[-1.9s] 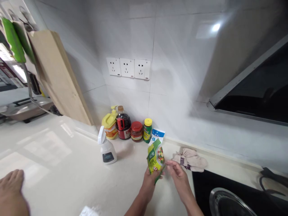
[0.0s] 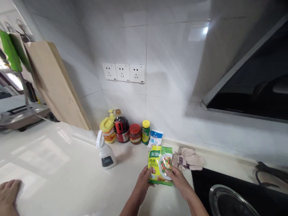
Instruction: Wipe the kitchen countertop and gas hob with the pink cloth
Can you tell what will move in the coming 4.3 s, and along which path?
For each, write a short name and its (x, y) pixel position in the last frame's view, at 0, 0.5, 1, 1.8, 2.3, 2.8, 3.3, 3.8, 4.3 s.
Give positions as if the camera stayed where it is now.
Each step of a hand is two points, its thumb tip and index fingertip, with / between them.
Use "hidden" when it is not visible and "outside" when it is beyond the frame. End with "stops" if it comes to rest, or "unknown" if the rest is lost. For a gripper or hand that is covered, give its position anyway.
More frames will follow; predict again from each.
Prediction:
green seasoning packet: (160, 166) (160, 164) (160, 164) (164, 158) (176, 148) (167, 138) (168, 140) (169, 139) (159, 133)
left hand: (153, 167)/(156, 170) (152, 167)/(156, 168) (151, 167)/(155, 166) (163, 176)/(163, 169) (155, 155)/(151, 149) unknown
right hand: (166, 169)/(162, 167) (166, 167)/(165, 168) (168, 167)/(166, 169) (160, 170)/(163, 161) (174, 153)/(174, 152) (167, 142)/(168, 142) (169, 143)/(168, 142) (168, 142)/(168, 143) (159, 138)/(158, 137)

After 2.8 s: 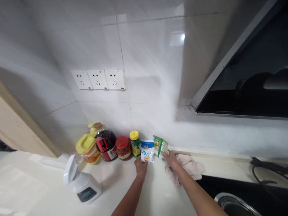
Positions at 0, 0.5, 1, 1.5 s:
green seasoning packet: (161, 148) (162, 150) (163, 149) (151, 143)
right hand: (161, 153)/(162, 152) (164, 154)/(163, 153) (163, 153)/(163, 153) (151, 150)/(151, 148)

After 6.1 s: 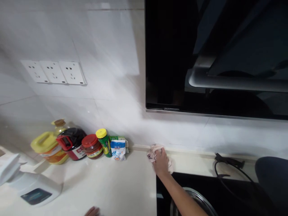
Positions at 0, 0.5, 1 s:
pink cloth: (158, 156) (139, 152) (194, 158)
right hand: (155, 161)/(156, 152) (143, 159)/(137, 152) (200, 167)/(196, 158)

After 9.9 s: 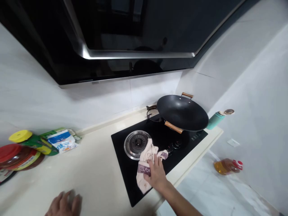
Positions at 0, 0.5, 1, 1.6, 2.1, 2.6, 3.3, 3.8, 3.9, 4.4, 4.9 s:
pink cloth: (148, 164) (168, 136) (145, 131) (113, 142) (128, 182) (117, 141) (146, 131) (152, 153) (146, 162) (109, 207) (150, 168)
right hand: (145, 175)/(148, 160) (166, 139)/(171, 135) (148, 133)/(144, 129) (118, 151)/(113, 142) (138, 199)/(134, 186) (118, 145)/(119, 140) (148, 134)/(147, 129) (148, 157)/(148, 152) (141, 166)/(142, 159) (115, 196)/(113, 188) (163, 168)/(166, 160)

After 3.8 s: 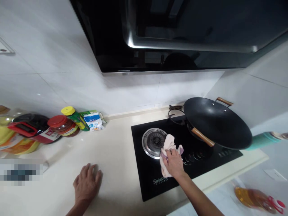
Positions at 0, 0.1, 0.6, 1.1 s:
pink cloth: (169, 154) (162, 161) (125, 190) (165, 169)
right hand: (164, 157)/(165, 151) (157, 163)/(158, 157) (131, 183)/(129, 174) (180, 174)/(184, 166)

